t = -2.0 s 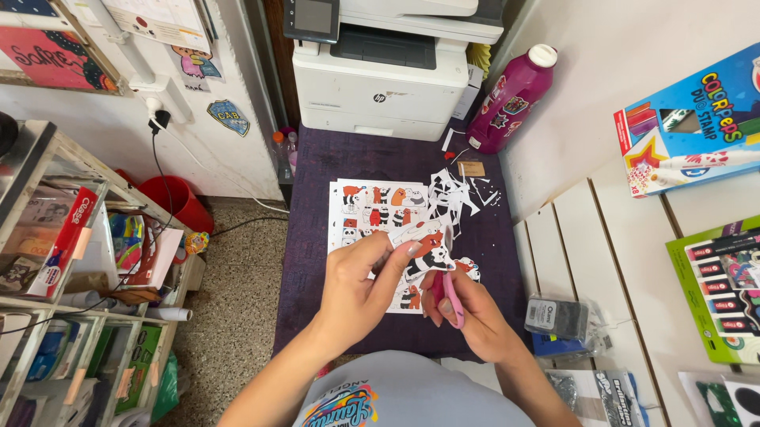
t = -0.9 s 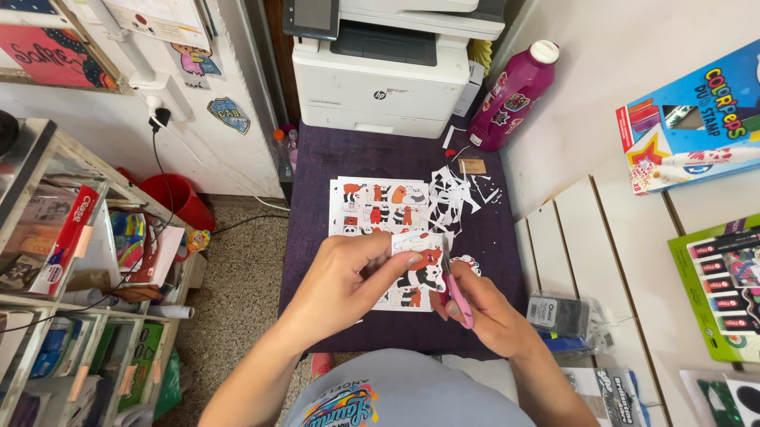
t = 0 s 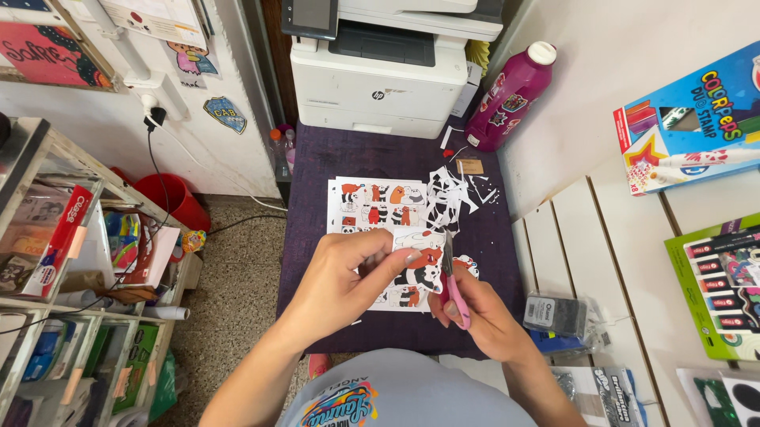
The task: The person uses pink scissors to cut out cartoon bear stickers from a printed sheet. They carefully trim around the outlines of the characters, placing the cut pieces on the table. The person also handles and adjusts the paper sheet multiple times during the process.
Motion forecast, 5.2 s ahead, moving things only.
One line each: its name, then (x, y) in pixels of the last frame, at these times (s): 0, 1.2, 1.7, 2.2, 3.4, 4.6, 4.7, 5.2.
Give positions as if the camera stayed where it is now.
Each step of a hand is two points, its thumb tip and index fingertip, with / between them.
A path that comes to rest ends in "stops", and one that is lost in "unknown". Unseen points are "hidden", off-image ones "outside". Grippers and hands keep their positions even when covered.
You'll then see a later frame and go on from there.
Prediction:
pink scissors: (449, 279) (478, 257) (506, 216) (479, 218) (461, 276) (466, 271) (467, 273) (470, 277)
stacked bears sticker cutout: (419, 256) (449, 227) (467, 193) (453, 245) (420, 250) (425, 243) (425, 244) (433, 246)
left hand: (410, 251)/(372, 275) (441, 213)/(433, 231) (464, 185)/(453, 195) (457, 236)/(441, 240) (438, 256)/(435, 272) (431, 249)/(426, 260) (431, 251)/(429, 261) (441, 258)/(428, 277)
right hand: (451, 303)/(449, 310) (478, 279)/(459, 271) (503, 212)/(491, 216) (462, 235)/(471, 207) (461, 305)/(436, 288) (467, 291)/(445, 281) (470, 297)/(450, 286) (474, 304)/(449, 288)

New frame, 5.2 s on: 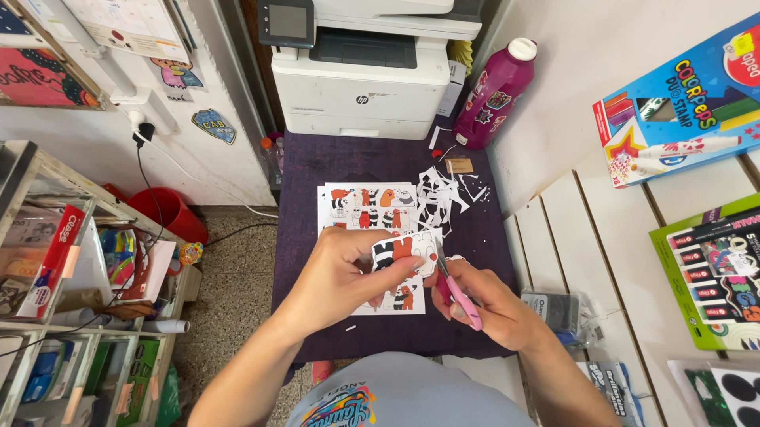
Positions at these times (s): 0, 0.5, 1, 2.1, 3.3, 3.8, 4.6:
pink scissors: (448, 280) (448, 278) (445, 278) (449, 258) (455, 231) (457, 267) (441, 194)
stacked bears sticker cutout: (405, 251) (409, 249) (404, 253) (418, 232) (426, 245) (444, 275) (444, 275)
left hand: (411, 264)/(399, 284) (423, 258)/(408, 276) (418, 265)/(393, 282) (432, 240)/(415, 254) (428, 255)/(425, 253) (333, 287)/(326, 280) (390, 319)/(379, 286)
right hand: (452, 307)/(429, 292) (446, 302)/(426, 290) (449, 301)/(434, 298) (452, 276)/(455, 290) (438, 244)/(446, 230) (450, 276)/(455, 264) (435, 192)/(430, 194)

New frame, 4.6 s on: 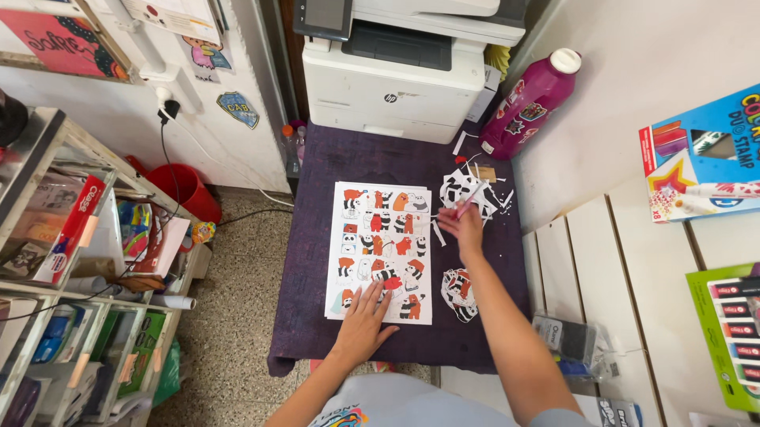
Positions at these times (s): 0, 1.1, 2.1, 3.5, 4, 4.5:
pink scissors: (465, 204) (420, 249) (427, 237) (468, 267) (436, 309) (434, 311)
sticker cutout of three bears in sunglasses: (386, 275) (386, 284) (375, 297) (376, 259) (366, 271) (383, 283)
left hand: (400, 326)/(392, 290) (389, 301)/(374, 275) (367, 281)/(358, 269) (400, 265)/(399, 285) (388, 273)/(390, 308) (407, 284)/(404, 316)
right hand: (460, 201)/(454, 202) (411, 256)/(413, 249) (424, 230)/(418, 233) (455, 291)/(443, 266) (433, 339)/(417, 321) (430, 340)/(418, 324)

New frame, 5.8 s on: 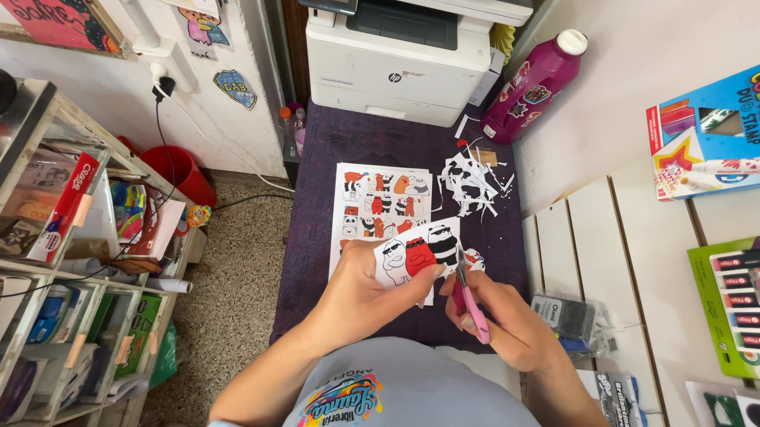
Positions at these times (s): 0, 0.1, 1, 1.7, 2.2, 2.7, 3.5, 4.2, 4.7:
pink scissors: (463, 288) (465, 291) (466, 291) (473, 289) (478, 292) (478, 294) (476, 284) (464, 270) (459, 282)
sticker cutout of three bears in sunglasses: (419, 253) (422, 256) (427, 260) (436, 264) (438, 268) (430, 272) (430, 264) (422, 232) (416, 236)
left hand: (436, 266)/(407, 293) (438, 271)/(409, 296) (442, 279)/(412, 305) (455, 278)/(445, 325) (450, 287)/(428, 309) (439, 294)/(404, 299) (436, 287)/(399, 289) (443, 244)/(427, 254) (429, 258)/(381, 270)
right hand: (461, 315)/(452, 305) (463, 319)/(460, 313) (462, 313)/(443, 297) (462, 313)/(449, 301) (471, 318)/(456, 300) (472, 315)/(476, 311) (471, 306)/(483, 312) (459, 300)/(437, 279) (456, 308)/(442, 297)

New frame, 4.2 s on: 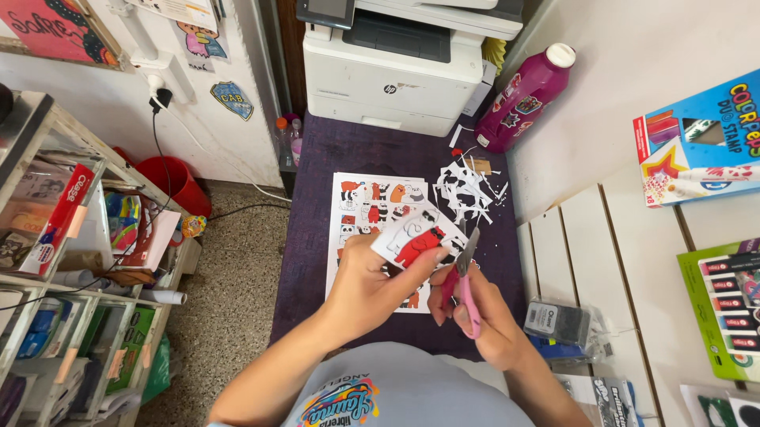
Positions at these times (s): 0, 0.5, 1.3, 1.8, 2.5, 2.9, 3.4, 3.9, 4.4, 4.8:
pink scissors: (461, 278) (456, 290) (456, 284) (461, 288) (458, 292) (461, 286) (458, 282) (461, 289) stops
sticker cutout of three bears in sunglasses: (419, 241) (414, 245) (430, 238) (450, 235) (444, 237) (445, 232) (445, 235) (445, 241) (442, 260) (441, 262)
left hand: (440, 253)/(425, 262) (427, 266)/(380, 278) (444, 259)/(423, 288) (443, 262)/(386, 281) (436, 266)/(370, 273) (453, 262)/(434, 292) (448, 237)/(410, 255) (447, 243)/(456, 236) (451, 260)/(424, 278) (449, 262)/(429, 280)
right hand: (457, 308)/(434, 287) (454, 315)/(440, 305) (453, 312)/(435, 298) (455, 319)/(433, 299) (451, 319)/(429, 293) (455, 311)/(429, 264) (454, 309)/(430, 292) (453, 307)/(447, 308) (456, 316)/(442, 255) (453, 313)/(436, 254)

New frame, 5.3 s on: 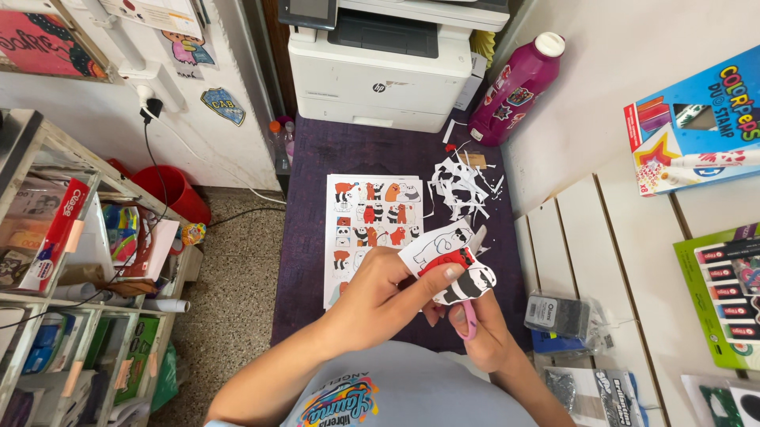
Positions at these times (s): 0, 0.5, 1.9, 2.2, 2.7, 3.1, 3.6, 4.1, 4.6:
pink scissors: (467, 297) (466, 295) (477, 188) (489, 196) (507, 221) (458, 288) (456, 287) (463, 291) (465, 282)
sticker cutout of three bears in sunglasses: (448, 261) (453, 261) (466, 186) (441, 239) (416, 247) (421, 266) (418, 272) (413, 260) (419, 252)
left hand: (455, 271)/(436, 307) (465, 283)/(442, 314) (473, 201)/(449, 215) (441, 259)/(423, 267) (432, 256)/(431, 268) (437, 266)/(431, 289) (434, 272)/(432, 292) (431, 268)/(421, 289) (438, 258)/(422, 281)
right hand: (451, 305)/(433, 287) (458, 306)/(437, 302) (477, 200)/(465, 204) (467, 217)/(469, 191) (495, 246)/(475, 222) (461, 322)/(447, 304) (452, 314)/(434, 297) (466, 321)/(444, 305) (466, 306)/(447, 298)

